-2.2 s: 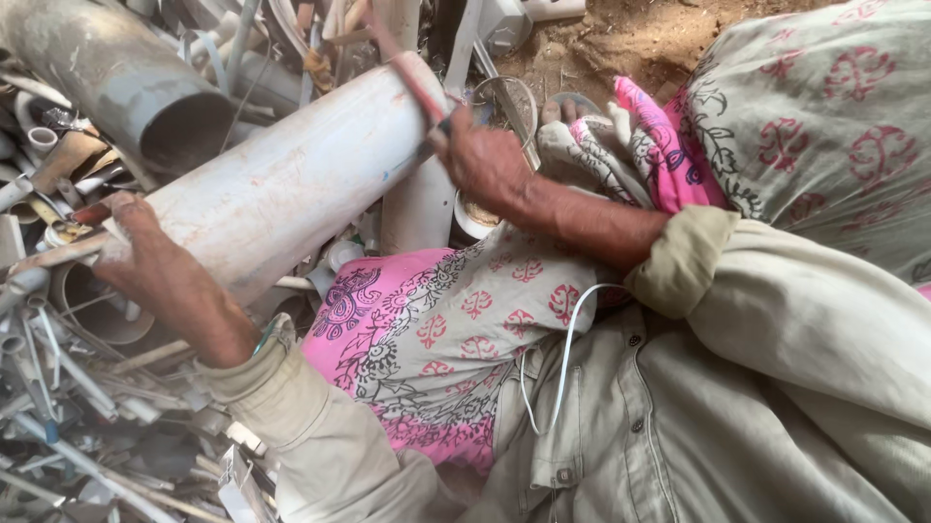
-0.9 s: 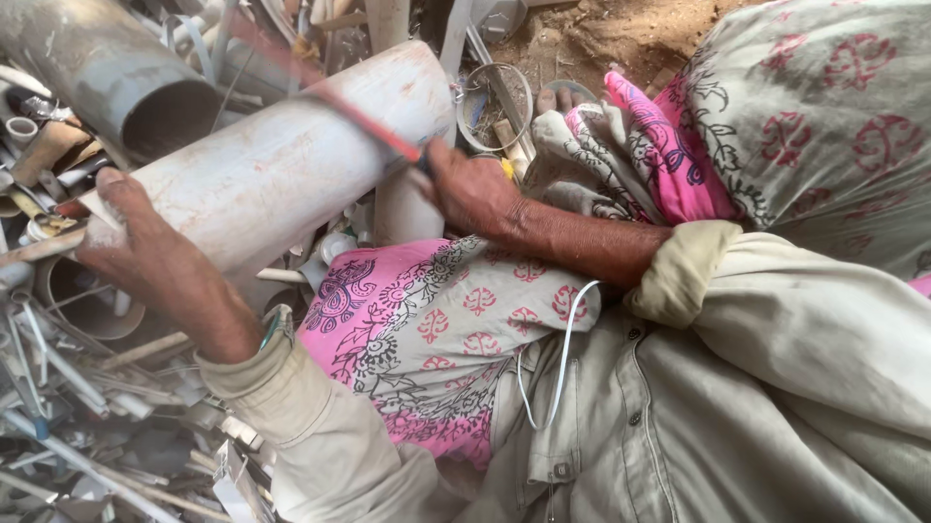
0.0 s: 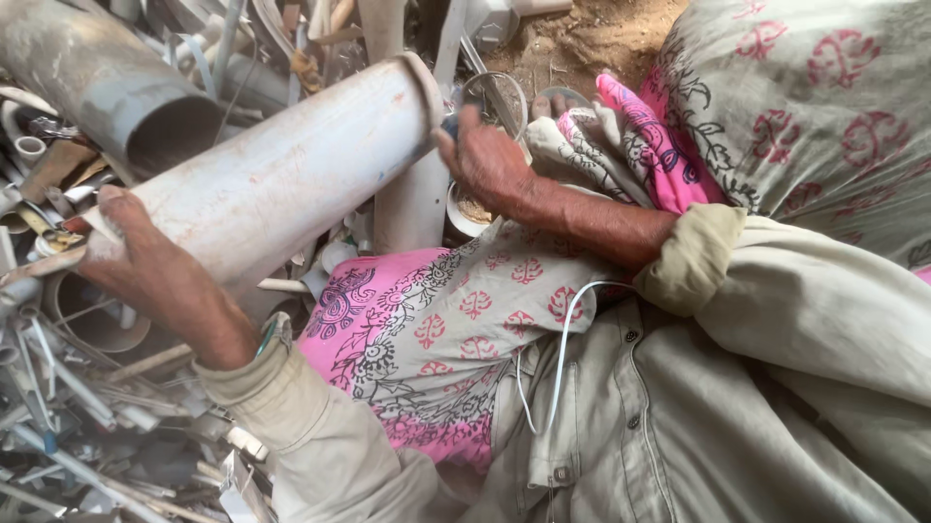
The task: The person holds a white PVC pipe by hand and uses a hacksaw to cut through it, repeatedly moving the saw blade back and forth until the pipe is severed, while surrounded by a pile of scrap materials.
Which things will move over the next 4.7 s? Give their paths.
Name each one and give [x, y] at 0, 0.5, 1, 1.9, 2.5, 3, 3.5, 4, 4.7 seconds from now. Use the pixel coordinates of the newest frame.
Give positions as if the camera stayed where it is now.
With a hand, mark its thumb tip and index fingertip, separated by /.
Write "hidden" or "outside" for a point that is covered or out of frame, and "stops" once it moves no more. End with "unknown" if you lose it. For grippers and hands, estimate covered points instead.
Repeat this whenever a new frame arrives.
wide white PVC pipe: [268, 186] [267, 176] [263, 172] [292, 177] [296, 165] [299, 165] [307, 166] [296, 163] [300, 175]
red hacksaw blade with handle: [425, 87] [422, 83] [420, 83] [408, 70] [242, 155] [357, 89] [359, 99] [322, 127] [385, 101]
left hand: [98, 187]/[68, 196] [106, 196]/[82, 212] [92, 191]/[56, 198] [107, 196]/[140, 176] [125, 192]/[162, 171] [196, 221]/[132, 186] [129, 239]/[83, 215] [132, 193]/[133, 157] [124, 216]/[148, 178]
right hand: [434, 131]/[463, 127] [428, 141]/[457, 138] [430, 139]/[462, 127] [420, 119]/[430, 149] [336, 210]/[349, 223] [367, 159]/[381, 189] [372, 169]/[389, 188] [363, 197]/[381, 222] [386, 155]/[407, 183]

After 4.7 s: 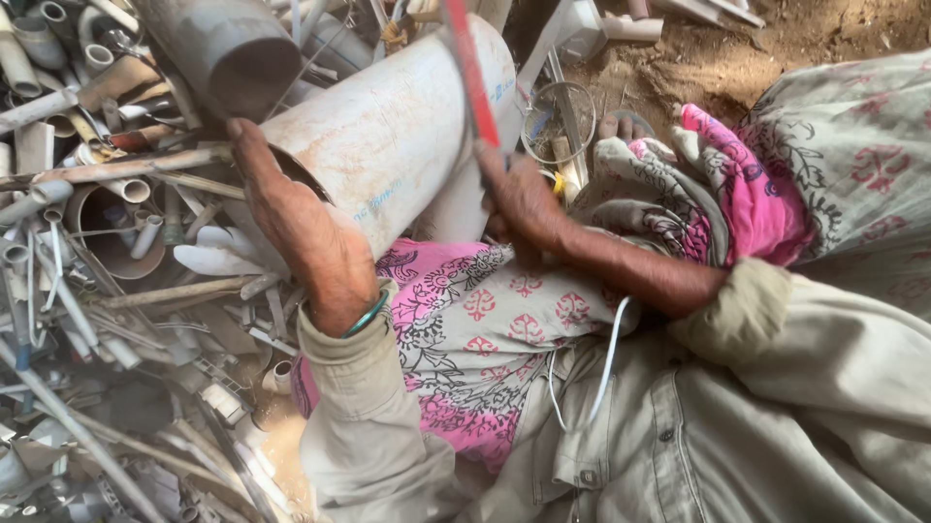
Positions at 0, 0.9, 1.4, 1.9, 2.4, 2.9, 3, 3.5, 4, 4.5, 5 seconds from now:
wide white PVC pipe: [390, 138] [385, 137] [393, 135] [395, 127] [401, 128] [396, 126] [402, 123] [391, 138] [377, 125] [392, 119] [371, 150]
red hacksaw blade with handle: [476, 90] [400, 104] [433, 96] [378, 115] [361, 131] [359, 135] [413, 107] [419, 132] [358, 136] [433, 77] [479, 80]
left hand: [233, 133]/[243, 107] [266, 142]/[266, 110] [289, 132]/[285, 106] [281, 130]/[281, 102] [275, 134]/[284, 104] [266, 135]/[273, 106] [274, 126]/[268, 106] [236, 137]/[252, 113] [234, 97]/[228, 95] [337, 107]/[330, 99] [249, 90]/[227, 119]
right hand: [468, 140]/[471, 172] [431, 176]/[450, 200] [452, 167]/[470, 200] [416, 191]/[421, 210] [412, 210]/[411, 219] [410, 213]/[413, 202] [430, 190]/[438, 190] [439, 216]/[465, 201] [417, 213]/[439, 198] [477, 142]/[482, 123] [493, 141]/[505, 130]

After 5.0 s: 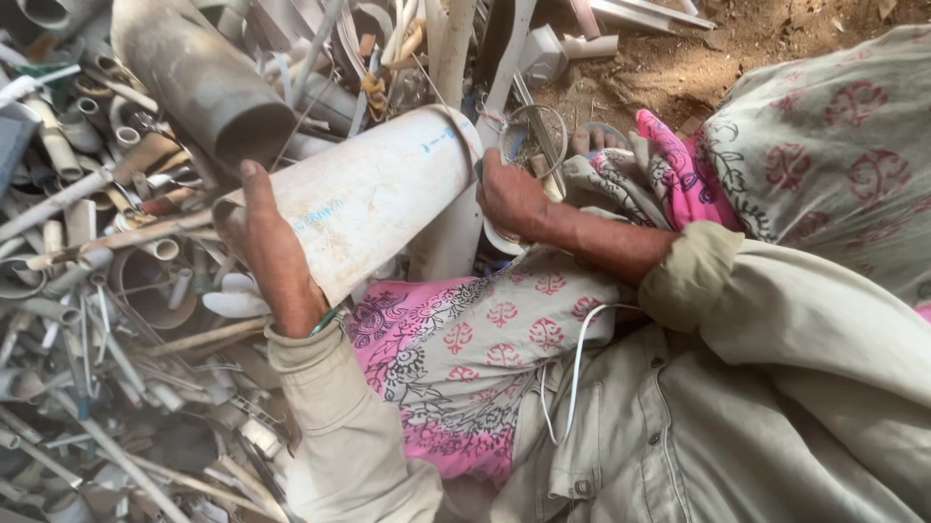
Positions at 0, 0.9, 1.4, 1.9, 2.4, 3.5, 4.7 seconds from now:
wide white PVC pipe: [358, 199] [370, 198] [346, 204] [364, 213] [370, 213] [377, 202] [389, 223]
red hacksaw blade with handle: [457, 123] [390, 164] [388, 169] [464, 134] [369, 192] [327, 179] [492, 150]
left hand: [242, 163]/[231, 186] [219, 175]/[239, 188] [256, 189]/[220, 192] [222, 176]/[221, 188] [246, 182]/[263, 194] [270, 194]/[290, 178] [304, 223]/[258, 197]
right hand: [476, 176]/[487, 165] [465, 225]/[465, 211] [477, 212]/[477, 200] [489, 211]/[499, 199] [447, 250]/[455, 244] [443, 215]/[435, 193] [463, 191]/[439, 165]

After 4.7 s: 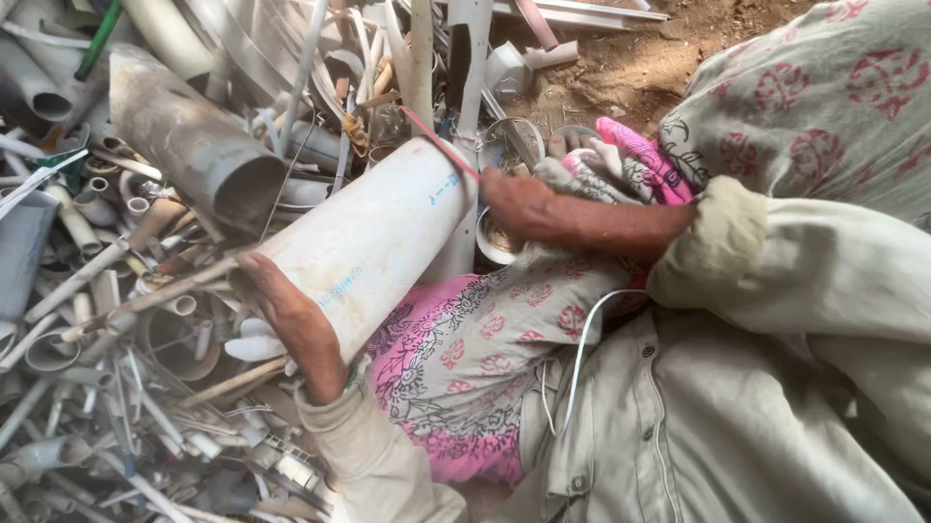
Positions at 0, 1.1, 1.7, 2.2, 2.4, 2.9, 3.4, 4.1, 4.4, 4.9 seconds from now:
wide white PVC pipe: [364, 244] [336, 248] [319, 230] [352, 248] [332, 234] [340, 225] [350, 218] [307, 219] [301, 192] [298, 120]
red hacksaw blade with handle: [452, 154] [414, 170] [341, 209] [414, 154] [319, 240] [382, 196] [419, 159] [424, 132] [394, 66] outside
left hand: [278, 260]/[231, 243] [191, 269]/[202, 271] [158, 279]/[171, 267] [277, 254]/[250, 252] [253, 261]/[273, 234] [222, 287]/[256, 261] [237, 286]/[257, 266] [241, 313]/[262, 263] [309, 297]/[299, 264] [327, 253]/[308, 229]
right hand: [432, 199]/[403, 178] [448, 216]/[455, 207] [428, 247]/[423, 227] [450, 225]/[453, 202] [430, 276]/[414, 259] [449, 232]/[441, 215] [479, 221]/[470, 192] [427, 183]/[443, 183] [371, 99]/[368, 112] outside

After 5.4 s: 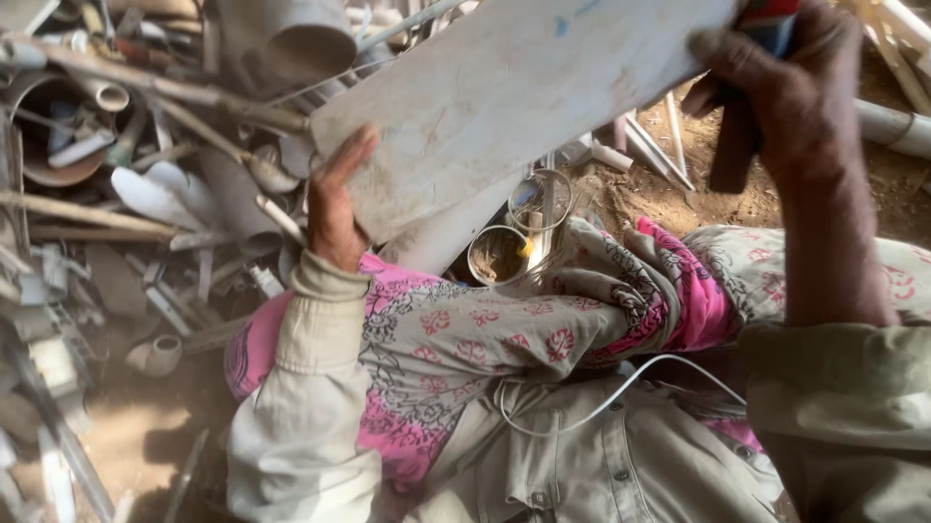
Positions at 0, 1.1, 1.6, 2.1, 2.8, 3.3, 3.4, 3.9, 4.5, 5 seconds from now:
wide white PVC pipe: [531, 87] [399, 140] [407, 141] [414, 164] [402, 167] [383, 171] [376, 168] [381, 174] [389, 184] [400, 188]
red hacksaw blade with handle: [768, 17] [493, 130] [456, 162] [461, 164] [481, 158] [444, 186] [403, 163] [487, 178] [384, 184] [480, 174]
left hand: [350, 154]/[365, 132] [316, 128]/[317, 111] [335, 155]/[323, 128] [333, 152]/[340, 108] [351, 133]/[338, 102] [321, 143]/[301, 120] [317, 140]/[298, 115] [319, 142]/[292, 124] [326, 162]/[312, 133] [315, 175]/[301, 153]
right hand: [710, 37]/[704, 29] [506, 194]/[504, 192] [473, 228]/[476, 227] [480, 224]/[488, 228] [482, 224]/[490, 194] [465, 232]/[477, 235] [445, 239]/[460, 239] [485, 212]/[487, 229] [432, 236]/[441, 237] [490, 205]/[499, 220]

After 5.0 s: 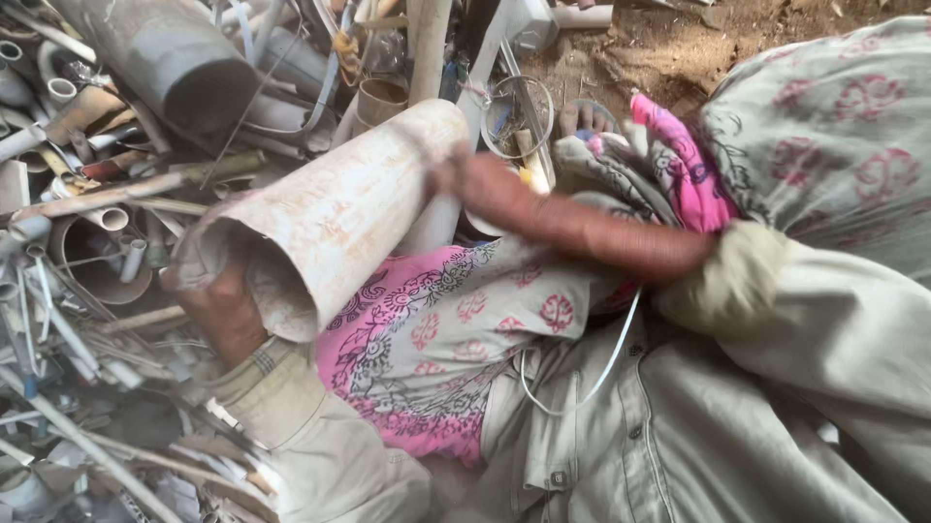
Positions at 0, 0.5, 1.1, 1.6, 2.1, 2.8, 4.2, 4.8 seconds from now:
wide white PVC pipe: [335, 211] [330, 216] [323, 215] [323, 219] [314, 216] [306, 215] [312, 176] [212, 320]
red hacksaw blade with handle: [419, 150] [441, 139] [326, 217] [412, 166] [446, 173] [341, 207] [419, 121] outside
left hand: [240, 242]/[219, 225] [245, 238]/[227, 215] [248, 234]/[231, 212] [248, 241]/[223, 237] [245, 247]/[204, 243] [233, 251]/[206, 232] [239, 182]/[215, 169] [147, 363]/[123, 332]
right hand: [441, 181]/[463, 187] [450, 196]/[455, 180] [404, 258]/[415, 240] [436, 219]/[456, 215] [465, 249]/[472, 215] [394, 248]/[415, 230] [445, 182]/[453, 201] [908, 414]/outside

